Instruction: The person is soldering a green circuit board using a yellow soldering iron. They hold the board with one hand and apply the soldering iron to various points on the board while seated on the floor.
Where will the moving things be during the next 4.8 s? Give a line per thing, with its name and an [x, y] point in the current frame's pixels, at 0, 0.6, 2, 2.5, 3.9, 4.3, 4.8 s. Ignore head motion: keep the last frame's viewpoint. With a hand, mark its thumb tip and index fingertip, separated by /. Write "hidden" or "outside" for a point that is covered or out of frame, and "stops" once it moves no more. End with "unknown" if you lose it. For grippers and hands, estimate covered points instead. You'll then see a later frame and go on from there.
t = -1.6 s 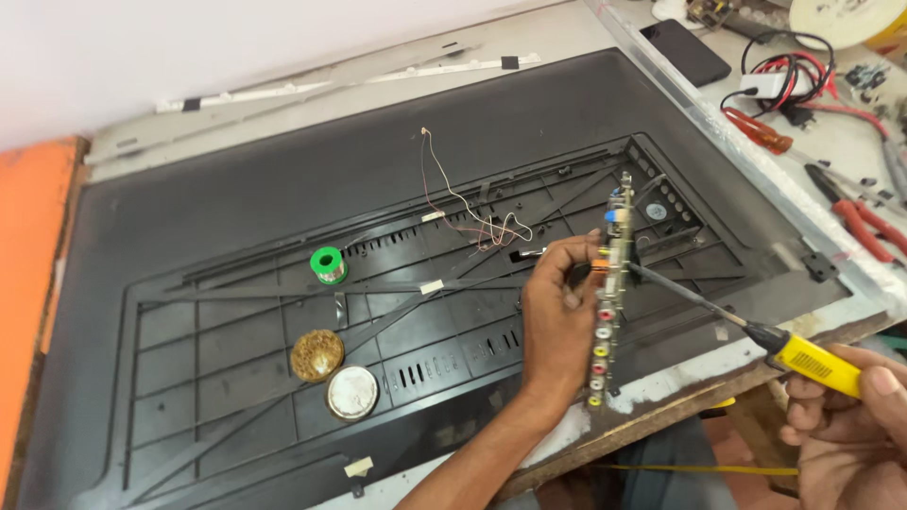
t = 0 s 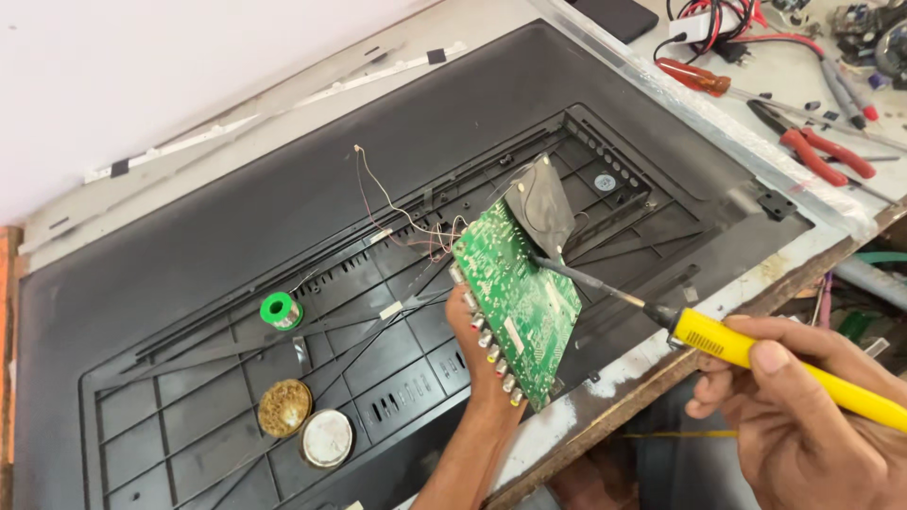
yellow soldering iron: [716, 340] [705, 356] [712, 308] [712, 308] [702, 228] [691, 213] [691, 204]
right hand: [777, 354]/[743, 332] [767, 376]/[740, 347] [772, 305]/[746, 290] [769, 304]/[746, 289] [748, 212]/[723, 208] [726, 194]/[710, 190] [720, 177]/[710, 178]

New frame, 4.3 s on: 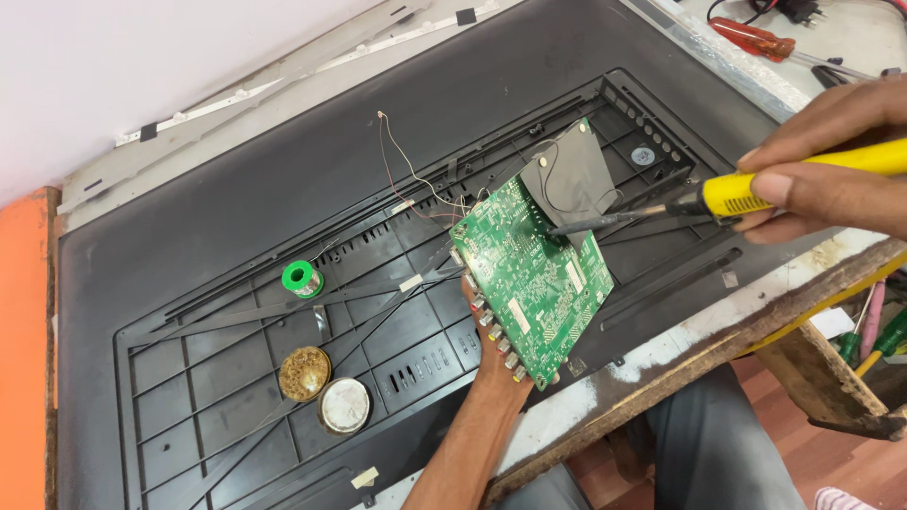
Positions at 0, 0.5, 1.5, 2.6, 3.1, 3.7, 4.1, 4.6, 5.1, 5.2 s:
yellow soldering iron: [731, 195] [731, 185] [734, 212] [729, 218] [720, 229] [716, 233] [715, 234] [718, 237] [728, 241] [729, 241]
right hand: [772, 174]/[755, 170] [765, 156]/[755, 156] [778, 188]/[759, 186] [767, 199]/[751, 192] [748, 215]/[734, 199] [748, 218]/[733, 207] [745, 223]/[735, 211] [754, 224]/[744, 212] [768, 222]/[761, 211] [769, 221]/[761, 212]

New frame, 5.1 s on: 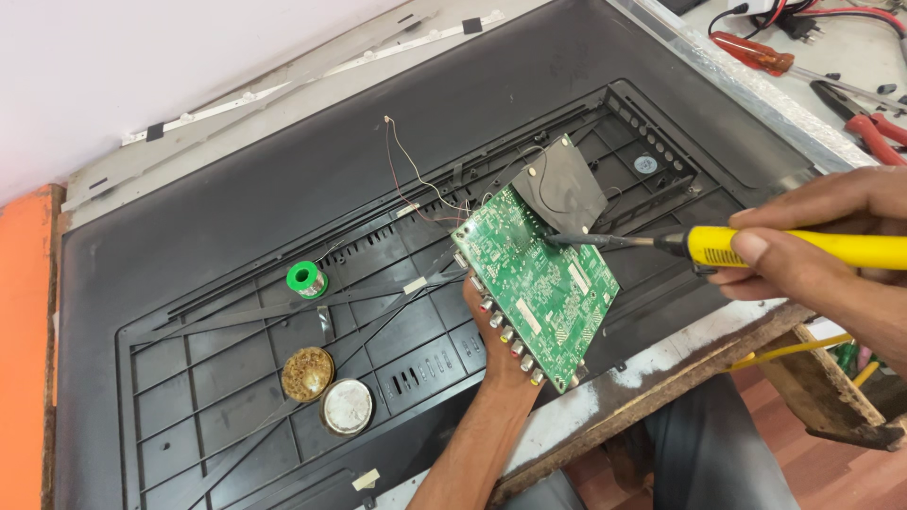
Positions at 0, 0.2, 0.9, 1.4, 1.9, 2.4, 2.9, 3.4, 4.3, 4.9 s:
yellow soldering iron: [723, 246] [723, 247] [721, 249] [721, 258] [725, 250] [729, 239] [734, 226] [732, 232] [729, 227] [732, 213]
right hand: [760, 229]/[754, 219] [761, 228]/[753, 219] [755, 234]/[754, 226] [756, 246]/[747, 237] [765, 235]/[760, 227] [775, 219]/[763, 212] [780, 208]/[768, 197] [773, 232]/[754, 214] [770, 239]/[750, 217] [776, 192]/[758, 184]

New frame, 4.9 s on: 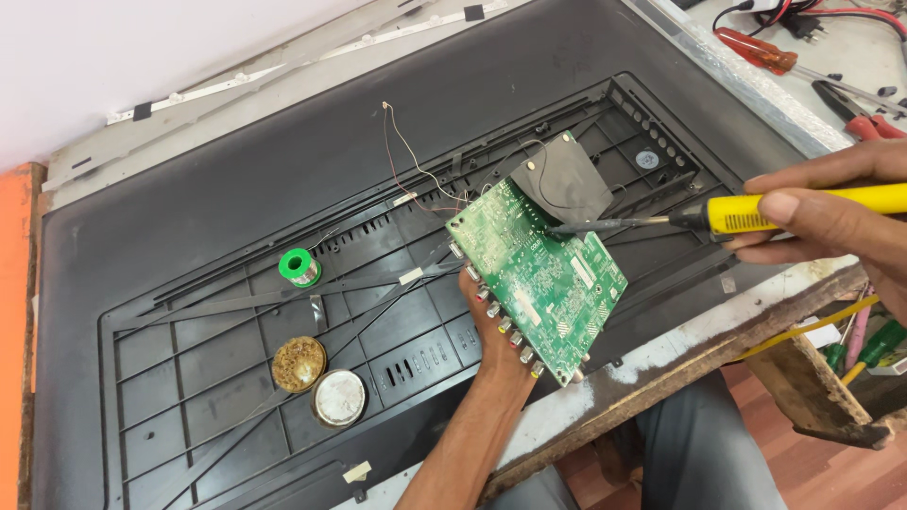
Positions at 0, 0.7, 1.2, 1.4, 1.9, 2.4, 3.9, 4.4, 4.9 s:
yellow soldering iron: [737, 214] [741, 215] [741, 214] [739, 214] [734, 219] [734, 211] [729, 225] [727, 227] [721, 228]
right hand: [782, 194]/[764, 186] [789, 194]/[773, 184] [788, 189]/[775, 182] [785, 190]/[771, 182] [773, 186]/[762, 195] [773, 177]/[774, 196] [769, 194]/[760, 199] [764, 195]/[754, 203] [757, 196]/[750, 201]

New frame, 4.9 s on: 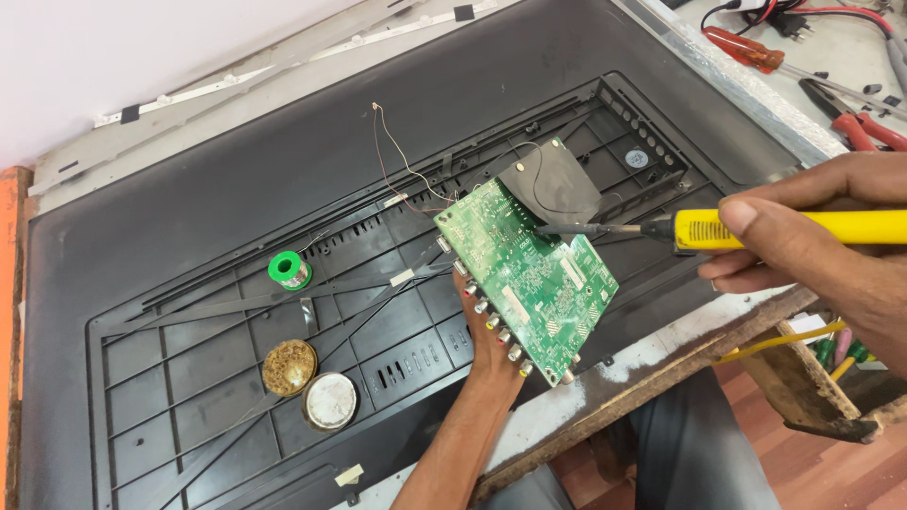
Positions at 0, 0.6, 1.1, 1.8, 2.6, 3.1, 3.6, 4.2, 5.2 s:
green circuit board: [531, 258] [534, 259] [534, 260] [564, 270] [572, 279] [573, 278] [570, 276] stops
yellow soldering iron: [710, 229] [713, 229] [713, 254] [733, 381] [713, 420] [703, 404] [690, 396] stops
left hand: [490, 256]/[514, 255] [494, 253]/[516, 252] [499, 254]/[518, 250] [517, 274]/[528, 275] [589, 345]/[576, 321] stops
right hand: [745, 198]/[739, 203] [748, 204]/[742, 208] [757, 243]/[751, 228] [764, 394]/[777, 372] [727, 465]/[752, 431] [708, 435]/[725, 410] [698, 428]/[711, 407] [711, 446]/[708, 412] [711, 434]/[716, 418]

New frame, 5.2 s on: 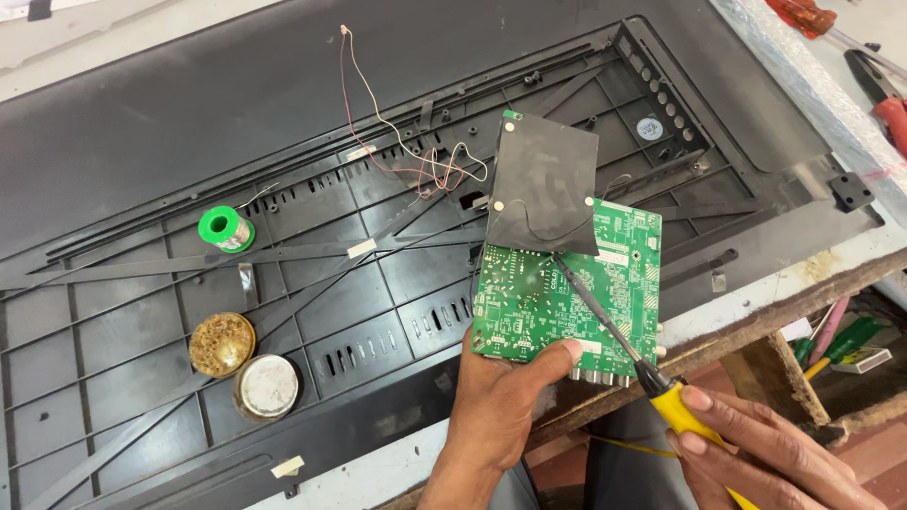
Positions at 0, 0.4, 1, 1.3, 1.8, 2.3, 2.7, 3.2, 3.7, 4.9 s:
green circuit board: [561, 255] [561, 256] [559, 254] [559, 254] [557, 254] [557, 252] [556, 252] [565, 258] [591, 255] [745, 254]
yellow soldering iron: [673, 405] [676, 404] [718, 378] [723, 375] [739, 346] [738, 305] [733, 290] [783, 302] [825, 294] outside
left hand: [575, 349]/[565, 317] [574, 349]/[564, 315] [572, 348]/[562, 315] [572, 348]/[564, 315] [568, 347]/[558, 310] [568, 347]/[558, 310] [570, 346]/[562, 308] [592, 346]/[590, 310] [610, 354]/[583, 289] [754, 403]/[694, 288]
right hand: [685, 442]/[698, 432] [684, 438]/[704, 424] [737, 405]/[753, 382] [748, 405]/[759, 374] [777, 384]/[779, 342] [756, 333]/[753, 278] [787, 343]/[780, 276] [835, 321]/[829, 283] [885, 309]/[857, 293] outside

